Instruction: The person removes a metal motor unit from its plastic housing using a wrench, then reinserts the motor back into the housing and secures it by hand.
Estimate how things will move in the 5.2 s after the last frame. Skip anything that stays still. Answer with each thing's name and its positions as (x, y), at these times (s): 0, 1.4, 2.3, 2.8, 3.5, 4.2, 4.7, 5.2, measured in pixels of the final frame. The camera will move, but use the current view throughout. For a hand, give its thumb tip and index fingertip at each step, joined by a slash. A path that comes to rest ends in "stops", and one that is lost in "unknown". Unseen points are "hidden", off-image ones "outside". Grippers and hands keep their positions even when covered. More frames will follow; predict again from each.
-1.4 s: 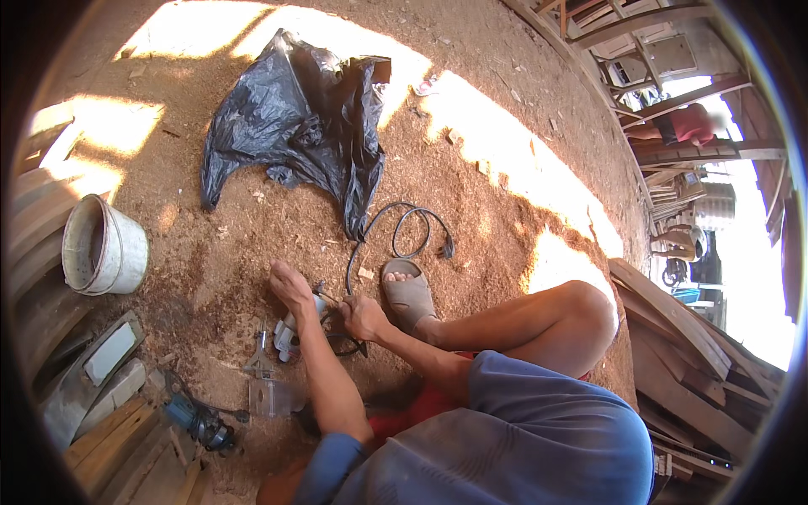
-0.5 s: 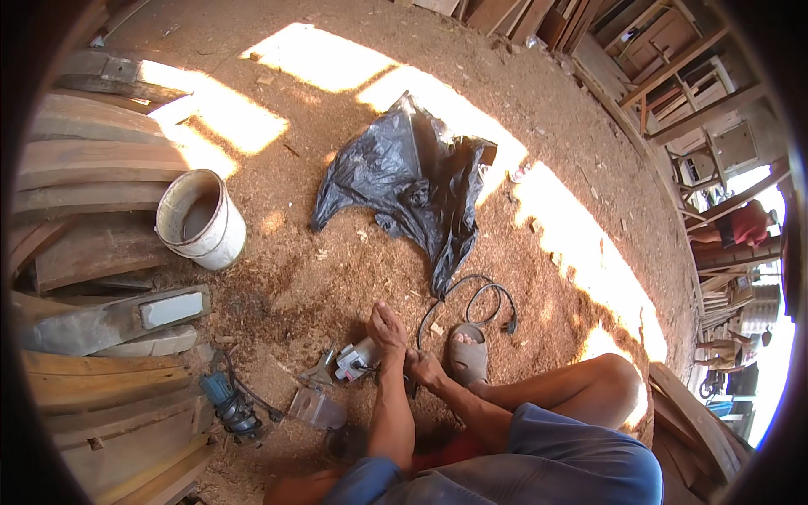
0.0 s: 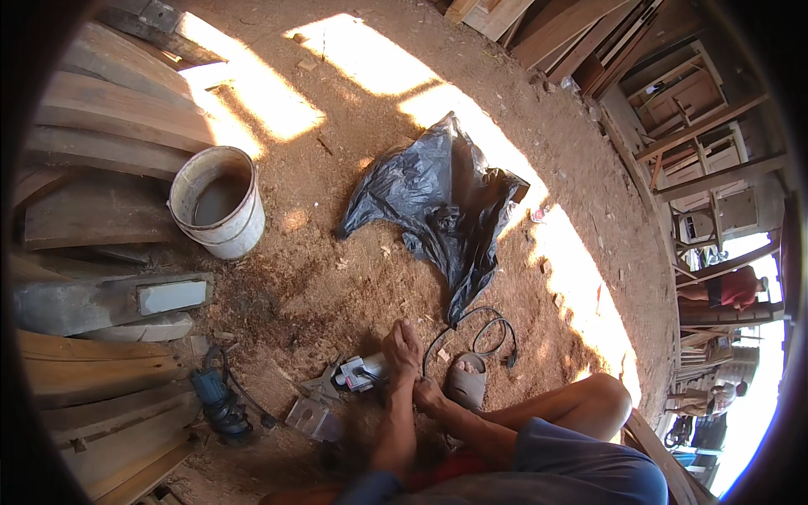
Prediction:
left hand: (406, 322)/(405, 325) (409, 314)/(409, 329) (356, 298)/(364, 314) (354, 303)/(362, 317) (385, 311)/(380, 314) (367, 310)/(369, 308) (374, 315)/(373, 314) (378, 320)/(373, 315)
right hand: (407, 381)/(407, 388) (408, 393)/(415, 394) (395, 346)/(394, 350) stops

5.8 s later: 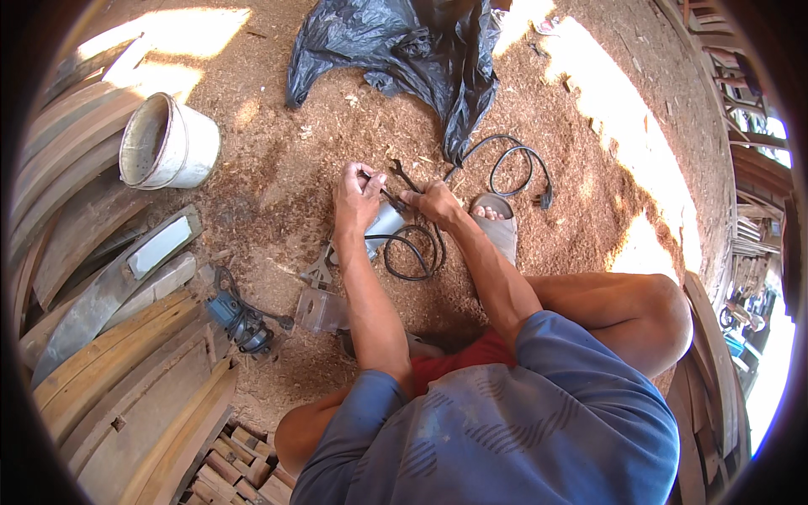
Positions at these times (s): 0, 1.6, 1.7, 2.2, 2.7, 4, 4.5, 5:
silver router motor with black cord: (381, 225) (383, 222) (384, 221) (383, 222) (363, 235) (366, 243) stops
open-ended steel wrench: (408, 179) (420, 216) (419, 215) (416, 214) (409, 212) (429, 230) (425, 223) (422, 218)
left hand: (377, 177)/(368, 176) (374, 174)/(362, 172) (375, 175)/(362, 172) (377, 178)/(365, 176) (363, 163)/(363, 171) (376, 160)/(381, 172) (367, 157)/(379, 171) (360, 158)/(369, 171)
right hand: (399, 193)/(405, 204) (431, 226)/(431, 236) (430, 223)/(429, 233) (424, 222)/(425, 232) (418, 220)/(421, 226) (426, 235)/(426, 255) (424, 226)/(423, 244) (424, 220)/(429, 234)

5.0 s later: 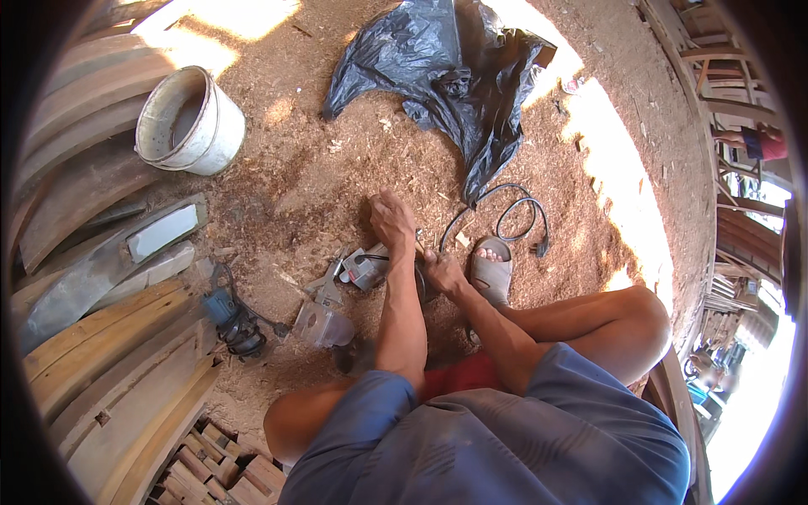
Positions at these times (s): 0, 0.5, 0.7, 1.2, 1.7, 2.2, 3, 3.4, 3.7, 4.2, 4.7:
silver router motor with black cord: (369, 265) (371, 264) (370, 263) (370, 265) (371, 264) (368, 256) (375, 255) (385, 240) (384, 238) (374, 231) (437, 199)
open-ended steel wrench: (422, 246) (424, 252) (426, 252) (426, 253) (428, 254) (427, 266) (438, 233) (443, 216) stops
left hand: (381, 183)/(384, 195) (382, 186)/(397, 202) (384, 187)/(398, 202) (386, 185)/(402, 205) (389, 184)/(405, 206) (370, 175)/(385, 190) (401, 259)/(385, 228) (406, 246)/(393, 188) (376, 239)/(375, 186) (345, 237)/(345, 156) (413, 195)/(404, 134)
right hand: (426, 250)/(427, 263) (426, 259)/(424, 274) (429, 259)/(427, 278) (429, 259)/(433, 282) (430, 258)/(429, 280) (436, 261)/(442, 269) (398, 230)/(396, 225) (368, 212)/(358, 175) (421, 171)/(410, 144) (375, 164)/(359, 158) (421, 174)/(400, 178)

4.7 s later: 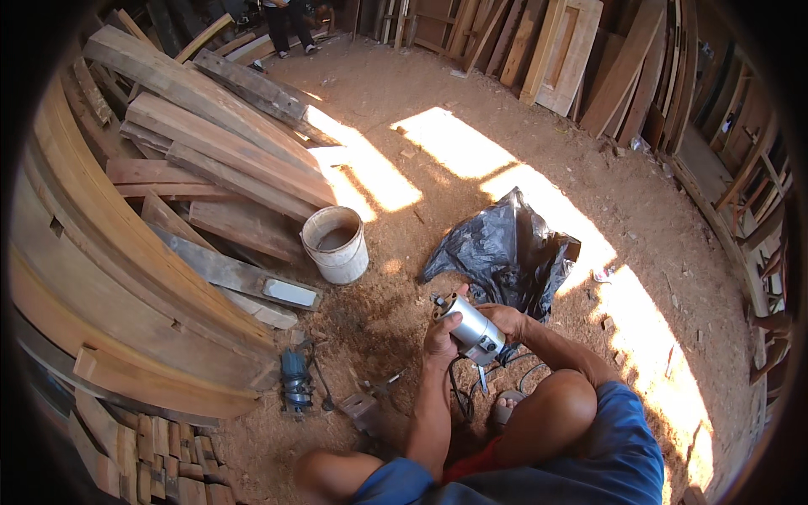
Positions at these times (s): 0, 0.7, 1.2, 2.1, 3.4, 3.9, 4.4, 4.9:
silver router motor with black cord: (470, 328) (408, 352) (425, 370) (435, 363) stops
flat metal spanner: hidden hidden hidden (471, 358) (456, 357) stops
left hand: (454, 316)/(461, 289) (424, 337)/(411, 331) (450, 370)/(431, 346) (444, 365)/(441, 343) stops
right hand: (466, 318)/(454, 320) (449, 419)/(445, 419) (475, 401)/(467, 393) (474, 345)/(476, 351) (466, 366)/(467, 357) (464, 377)/(469, 379) (464, 378)/(469, 378) (462, 365)/(466, 368)

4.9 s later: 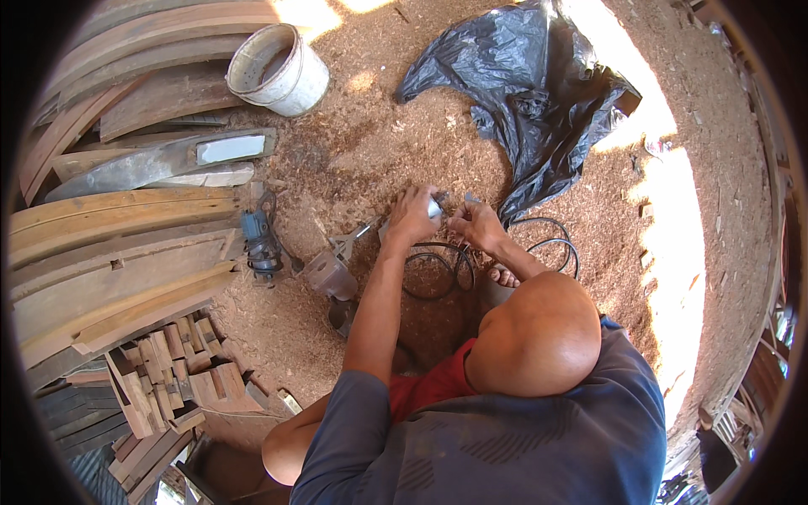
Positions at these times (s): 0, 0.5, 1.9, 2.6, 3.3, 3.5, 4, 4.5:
silver router motor with black cord: (418, 217) (415, 219) (412, 221) (420, 216) (416, 218) (417, 222) (396, 223) (394, 225)
open-ended steel wrench: (471, 202) (475, 215) (461, 219) (454, 214) (448, 213) (454, 215) (450, 211) (443, 206)
flat metal spanner: (446, 215) (445, 214) (406, 191) (418, 185) (421, 189) (426, 189) (416, 179) (416, 177)
left hand: (433, 217)/(430, 191) (436, 212)/(439, 202) (420, 187)/(408, 181) (427, 187)/(417, 181) (431, 190)/(426, 184) (434, 191)/(429, 185) (429, 173)/(427, 172) (422, 169)/(426, 169)
right hand: (451, 222)/(456, 226) (475, 218)/(481, 219) (479, 239)/(472, 226) (465, 235)/(459, 212) (463, 227)/(454, 210) (462, 231)/(457, 216) (453, 234)/(453, 228) (447, 231)/(449, 229)

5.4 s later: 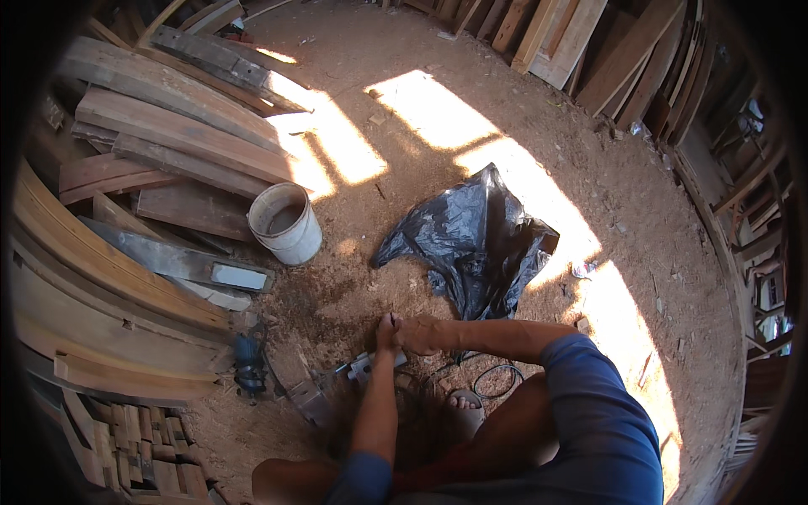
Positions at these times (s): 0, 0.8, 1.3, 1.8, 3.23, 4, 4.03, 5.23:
silver router motor with black cord: (372, 364) (362, 371) (372, 369) (372, 372) (386, 396) stops
left hand: (391, 319)/(391, 321) (390, 310)/(396, 319) (412, 319)/(413, 324) (419, 320)/(427, 328) (426, 341)/(431, 349) (426, 341)/(426, 354) stops
right hand: (408, 350)/(404, 348) (382, 313)/(384, 319) (418, 333)/(415, 336) (431, 339)/(428, 342) (438, 344)/(441, 353) (438, 338)/(441, 351) (439, 338)/(441, 351) (429, 335)/(436, 347)

